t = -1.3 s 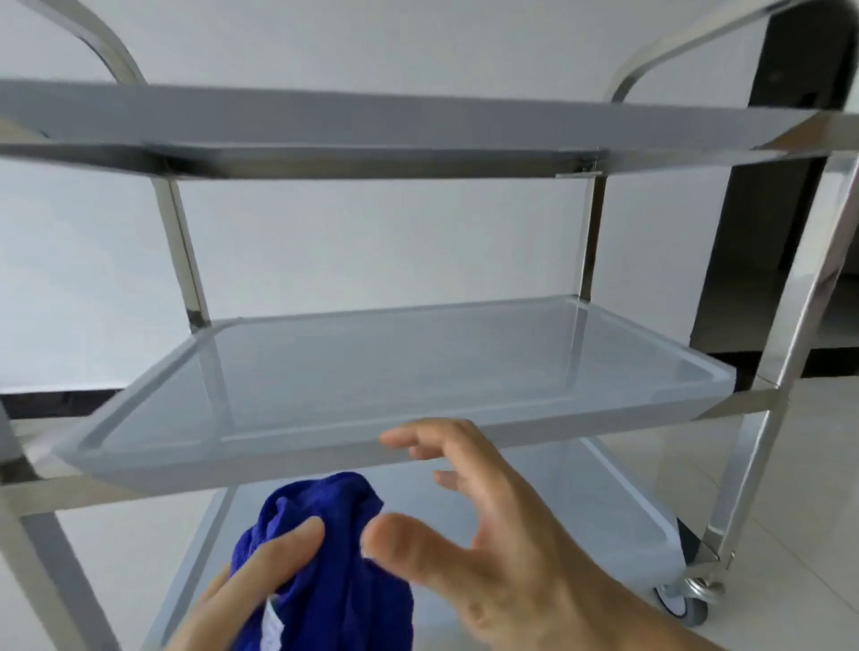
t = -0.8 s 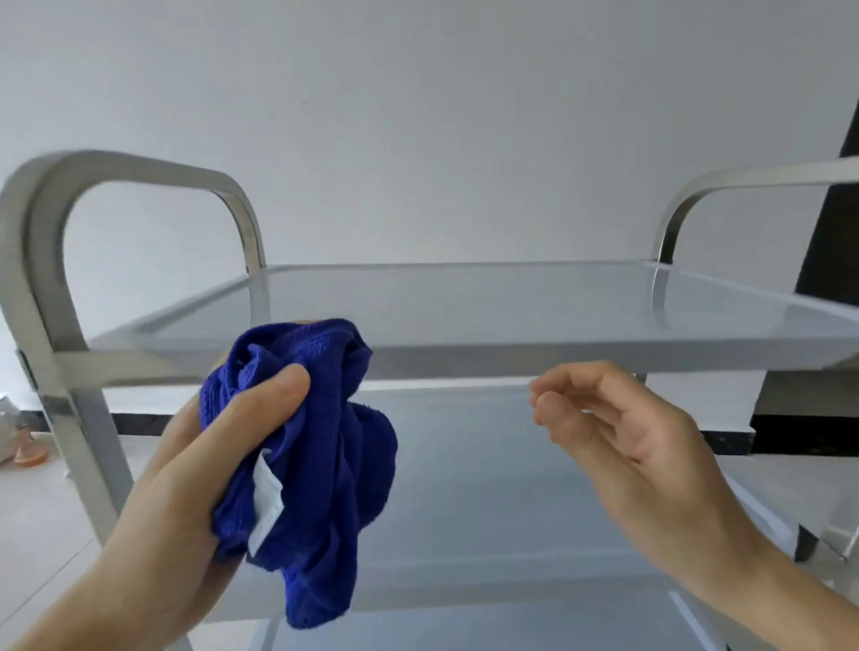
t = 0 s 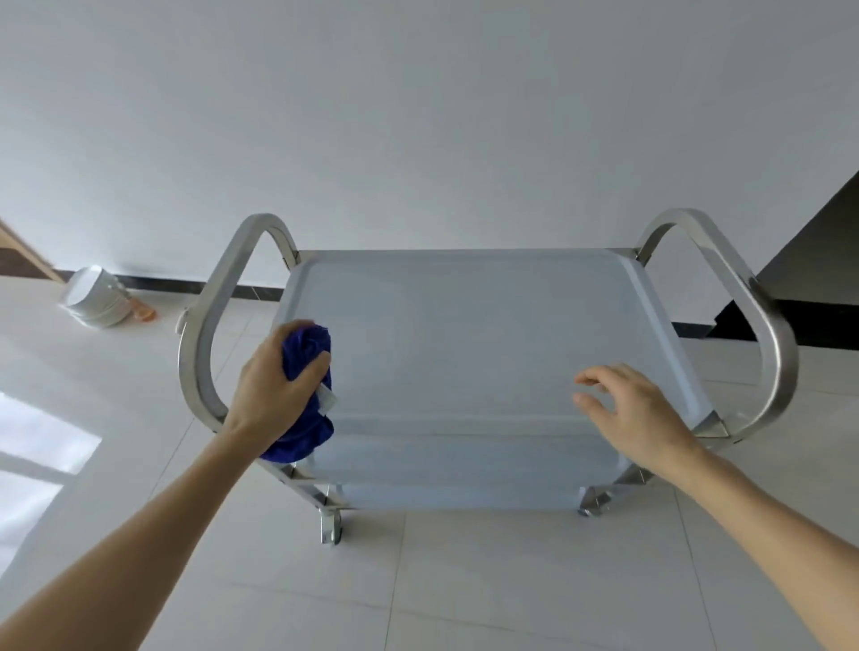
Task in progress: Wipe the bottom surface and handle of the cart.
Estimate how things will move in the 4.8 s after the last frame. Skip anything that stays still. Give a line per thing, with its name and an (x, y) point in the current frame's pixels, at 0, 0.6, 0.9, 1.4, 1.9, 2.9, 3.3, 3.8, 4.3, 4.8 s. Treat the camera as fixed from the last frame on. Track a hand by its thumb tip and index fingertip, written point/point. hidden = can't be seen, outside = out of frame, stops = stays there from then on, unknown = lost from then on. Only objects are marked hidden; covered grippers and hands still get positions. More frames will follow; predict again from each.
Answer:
blue cleaning cloth: (303, 395) (373, 403) (367, 377) (359, 311) (364, 271) (371, 236) (375, 230) (410, 142) (437, 54) (443, 40)
three-tier steel cart: (476, 369) (464, 366) (459, 350) (445, 308) (448, 281) (452, 259) (450, 260) (447, 272) stops
left hand: (322, 356)/(315, 327) (400, 467)/(406, 398) (381, 440)/(399, 382) (372, 356)/(387, 311) (373, 313)/(389, 277) (378, 274)/(395, 241) (398, 244)/(409, 223) (400, 129)/(413, 102) (411, 7)/(414, 3) (393, 43)/(394, 34)
right hand: (580, 397)/(578, 384) (582, 467)/(569, 431) (560, 445)/(551, 410) (524, 372)/(515, 341) (499, 287)/(493, 271) (496, 255)/(490, 243) (497, 253)/(491, 242) (452, 159)/(466, 155) (489, 30)/(486, 59) outside

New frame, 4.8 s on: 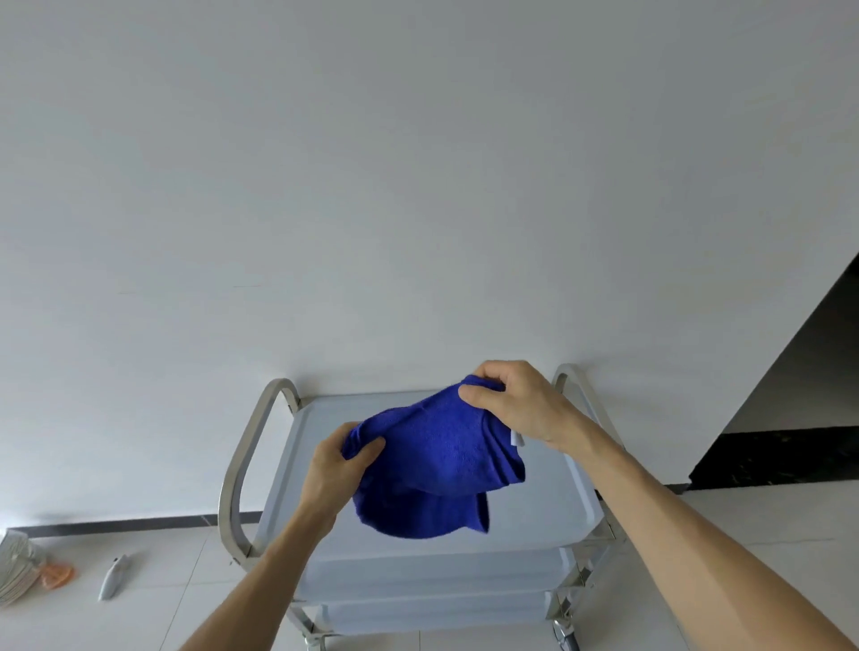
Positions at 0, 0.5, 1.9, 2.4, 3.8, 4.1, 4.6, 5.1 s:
blue cleaning cloth: (435, 459) (435, 425) (423, 438) (503, 425) (604, 407) (601, 422) (596, 418) (590, 401)
left hand: (380, 439)/(380, 428) (444, 455)/(433, 394) (379, 411)/(394, 415) (471, 430)/(435, 387) (614, 368)/(616, 367) (602, 376)/(609, 374) (593, 398)/(614, 399) (537, 384)/(548, 380)
right hand: (462, 389)/(471, 404) (435, 360)/(434, 364) (441, 403)/(430, 382) (513, 377)/(508, 362) (632, 426)/(624, 423) (638, 439)/(636, 445) (598, 423)/(613, 418) (598, 425)/(608, 413)

